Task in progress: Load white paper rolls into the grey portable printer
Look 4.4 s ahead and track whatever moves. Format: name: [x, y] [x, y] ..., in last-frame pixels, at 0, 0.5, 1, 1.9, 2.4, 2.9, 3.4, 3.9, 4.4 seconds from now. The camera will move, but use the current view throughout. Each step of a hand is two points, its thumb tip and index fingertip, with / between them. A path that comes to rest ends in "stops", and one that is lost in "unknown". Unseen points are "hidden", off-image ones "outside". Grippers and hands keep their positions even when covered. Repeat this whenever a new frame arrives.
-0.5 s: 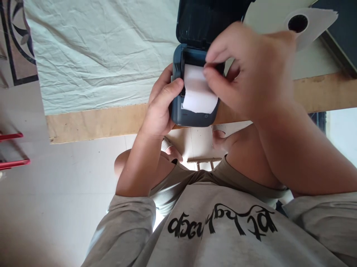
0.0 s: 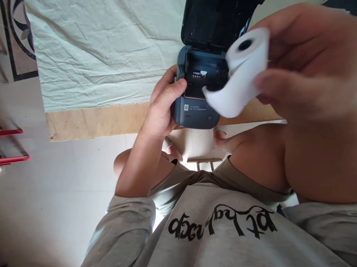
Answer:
white paper roll with narrow core: [244, 65] [249, 58] [244, 62] stops
white paper roll with wide black core: [305, 30] [305, 30] [293, 37] [283, 46] [286, 49] [285, 48] [216, 65] [198, 88] [205, 92]
left hand: [185, 72]/[194, 72] [184, 69]/[195, 67] [186, 69]/[196, 68] [185, 69]/[195, 68] [182, 67]/[195, 68] [182, 66]/[194, 69] [188, 81]/[193, 72] [188, 85]/[192, 71] [199, 104]/[190, 59]
right hand: [245, 75]/[236, 46] [230, 82]/[240, 56] [273, 59]/[308, 17] [266, 73]/[278, 35] [274, 70]/[281, 28] [265, 72]/[276, 33] [215, 83]/[215, 60] [204, 111]/[203, 107] [314, 17]/outside

